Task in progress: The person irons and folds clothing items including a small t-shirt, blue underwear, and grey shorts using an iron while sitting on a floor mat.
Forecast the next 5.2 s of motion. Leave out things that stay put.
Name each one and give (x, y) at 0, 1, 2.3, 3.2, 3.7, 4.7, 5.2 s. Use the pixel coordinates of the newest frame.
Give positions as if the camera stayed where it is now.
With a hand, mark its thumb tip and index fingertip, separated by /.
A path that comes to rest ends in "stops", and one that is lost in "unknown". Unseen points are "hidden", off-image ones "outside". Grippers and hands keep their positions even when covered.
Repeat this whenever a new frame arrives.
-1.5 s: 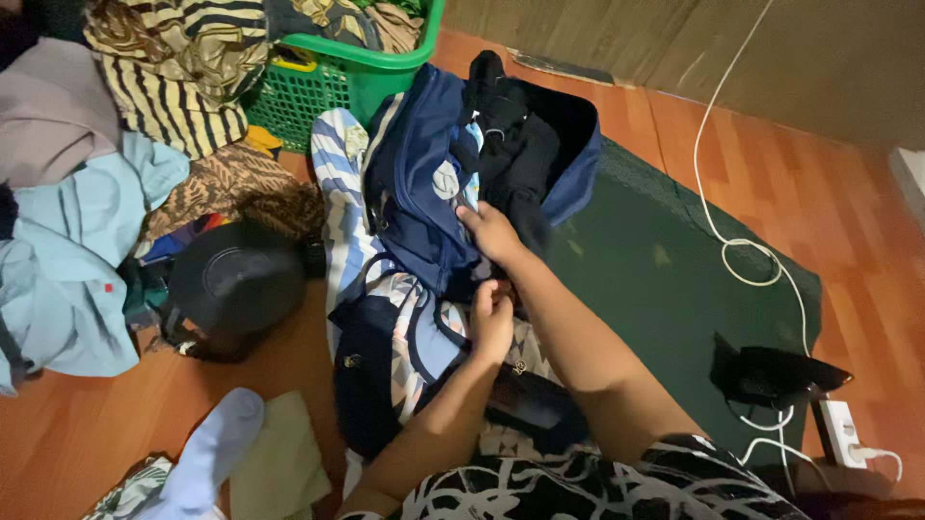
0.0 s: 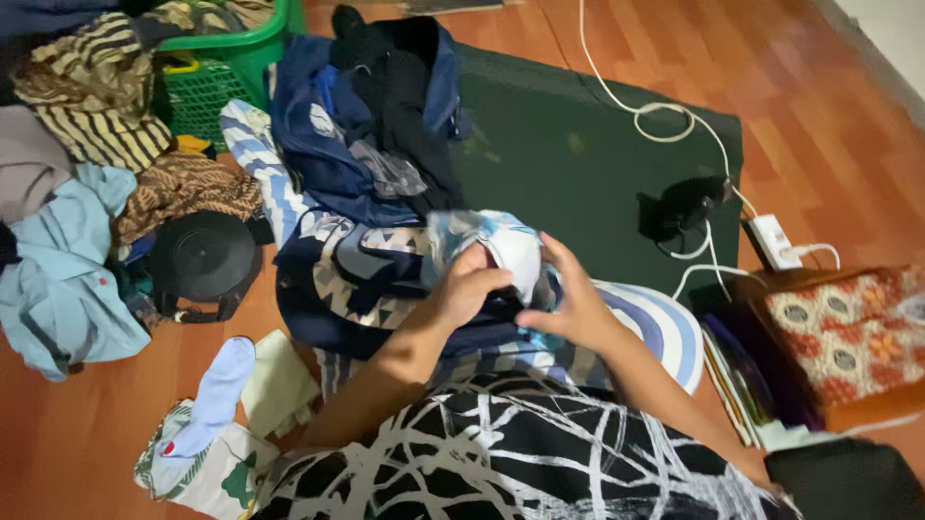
white and blue Doraemon t-shirt: (488, 248) (588, 196) (542, 189) (594, 84) (557, 155) (539, 156) (539, 156)
black electric iron: (684, 207) (684, 207) (684, 207) (684, 207) (684, 207) (594, 188) (552, 173)
left hand: (505, 276)/(520, 245) (463, 160)/(458, 145) (537, 247)/(546, 223) (505, 88)/(518, 59) (498, 218)/(501, 208) (509, 223)/(481, 183) (505, 226)/(480, 180)
right hand: (523, 320)/(547, 239) (733, 162)/(730, 150) (586, 260)/(593, 262) (695, 105)/(693, 110) (632, 238)/(645, 242) (590, 175)/(610, 177) (551, 175)/(566, 167)

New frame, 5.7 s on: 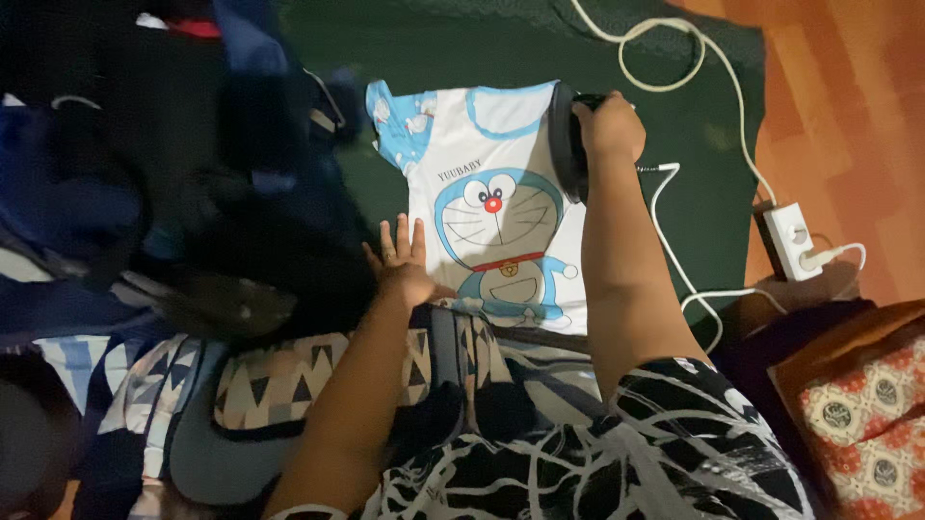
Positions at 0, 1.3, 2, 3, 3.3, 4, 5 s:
white and blue Doraemon t-shirt: (496, 207) (496, 207) (496, 207) (517, 209) (518, 197) (507, 155) (509, 154)
black electric iron: (575, 142) (462, 236) (470, 242) (702, 239) (699, 224) (699, 224) (468, 213)
left hand: (457, 299)/(414, 220) (434, 261)/(407, 249) (415, 253)/(406, 259) (433, 211)/(424, 221) (430, 158)/(413, 158) (445, 249)/(434, 233) (413, 256)/(409, 263)
right hand: (574, 110)/(603, 112) (456, 216)/(482, 201) (454, 236)/(479, 219) (657, 188)/(687, 176) (607, 131)/(617, 126) (592, 263)/(601, 242) (443, 195)/(473, 187)

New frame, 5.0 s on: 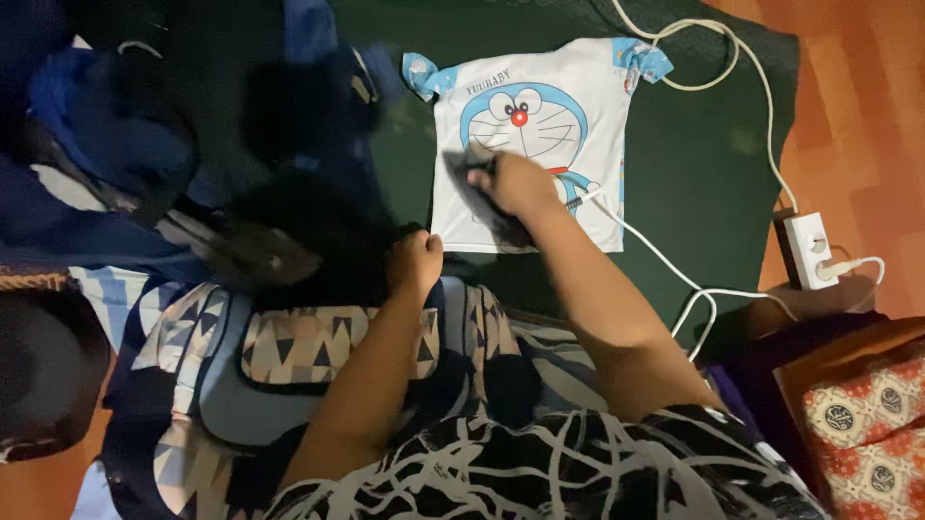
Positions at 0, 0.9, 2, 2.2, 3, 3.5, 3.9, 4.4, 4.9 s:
white and blue Doraemon t-shirt: (529, 144) (529, 144) (556, 269) (539, 259) (594, 260) (565, 274) (608, 176) (568, 197) (550, 221)
black electric iron: (491, 195) (604, 205) (738, 236) (748, 236) stops
left hand: (434, 236)/(429, 243) (428, 229)/(419, 236) (551, 260)/(549, 257) (557, 192)/(549, 178) (484, 93)/(488, 96) (398, 120)/(403, 127) outside (436, 207)/(440, 205) (420, 234)/(411, 234)
right hand: (468, 177)/(496, 172) (612, 173)/(626, 180) (677, 252)/(696, 249) (627, 287)/(639, 285) (745, 323)/(733, 296) (786, 319)/(759, 301) (844, 236)/(853, 236) (671, 293)/(672, 290) (647, 322)/(643, 316)

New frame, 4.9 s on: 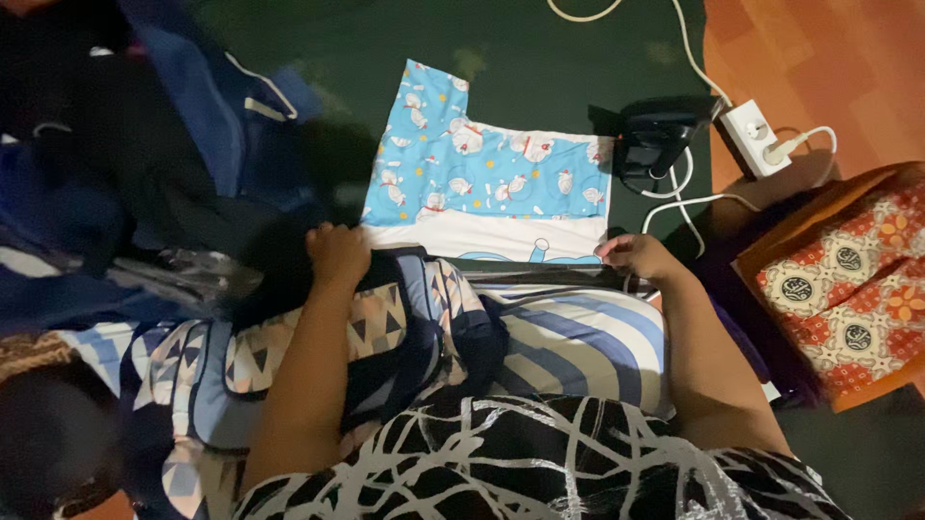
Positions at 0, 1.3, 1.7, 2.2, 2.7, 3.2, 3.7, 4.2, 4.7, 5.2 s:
black electric iron: (661, 136) (493, 205) (562, 173) (510, 166) (410, 190) (420, 137) (449, 90) (483, 186) (530, 166) (657, 114)
left hand: (362, 238)/(356, 240) (432, 261)/(384, 188) (432, 260)/(384, 190) (421, 248)/(362, 201) (414, 256)/(355, 229) (425, 231)/(370, 191) (432, 226)/(384, 194) (433, 220)/(385, 187) (430, 220)/(381, 181) (429, 194)/(379, 163)
right hand: (611, 259)/(605, 255) (481, 196)/(506, 189) (561, 150)/(587, 148) (506, 171)/(535, 152) (397, 192)/(422, 172) (407, 137)/(433, 117) (430, 77)/(454, 59) (480, 194)/(501, 174) (510, 152)/(533, 144) (654, 86)/(682, 82)

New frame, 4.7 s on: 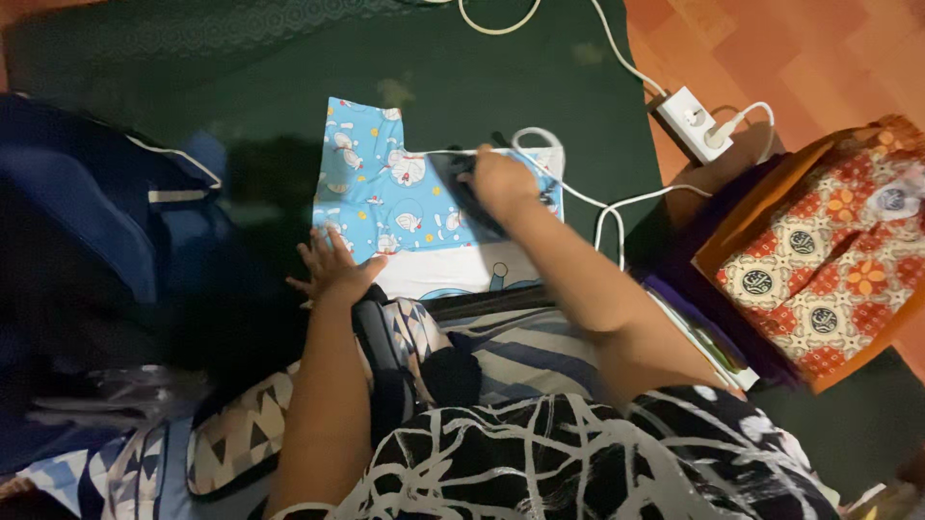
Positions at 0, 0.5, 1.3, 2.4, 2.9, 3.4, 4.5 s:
white and blue Doraemon t-shirt: (434, 220) (434, 220) (448, 218) (432, 238) (431, 233) (438, 231) (360, 243)
black electric iron: (484, 191) (609, 110) (600, 90) (603, 101) stops
left hand: (388, 260)/(326, 226) (382, 232)/(321, 205) (346, 154)/(334, 155) (312, 262)/(310, 256) (317, 200)/(309, 197) (404, 236)/(380, 199) (343, 261)/(324, 236)
right hand: (461, 178)/(484, 165) (602, 85)/(630, 78) (596, 131)/(612, 116) (549, 250)/(538, 236) (504, 237)/(512, 192) (509, 235)/(520, 189) (403, 235)/(398, 212)

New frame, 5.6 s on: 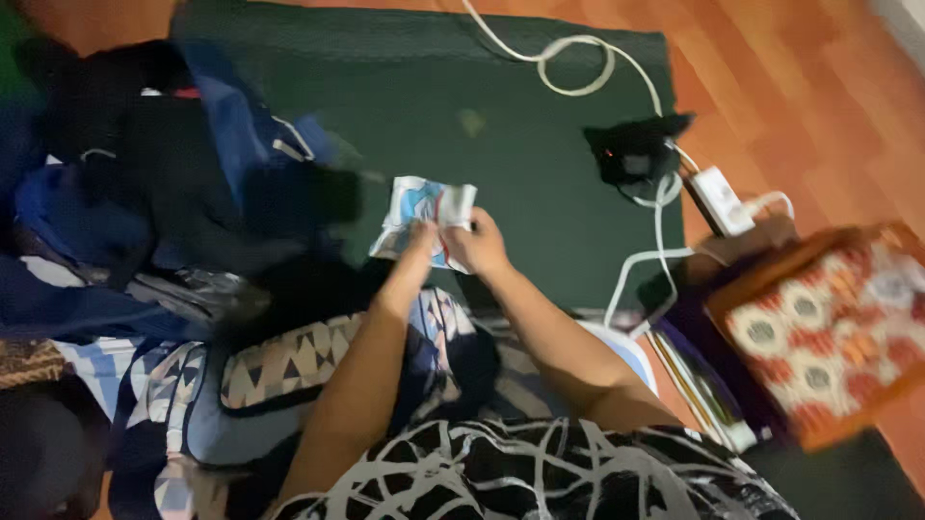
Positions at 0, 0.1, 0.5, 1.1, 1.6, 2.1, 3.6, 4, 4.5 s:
white and blue Doraemon t-shirt: (426, 220) (462, 219) (612, 366) outside outside outside outside outside outside
left hand: (429, 218)/(425, 213) (413, 221)/(452, 220) (527, 330)/(581, 325) outside/(778, 511) outside outside outside/(729, 490) outside/(730, 491) (732, 484)/(752, 489)
right hand: (449, 227)/(455, 217) (459, 257)/(463, 241) (646, 457)/(650, 452) outside/(849, 509) outside outside outside outside outside/(857, 491)

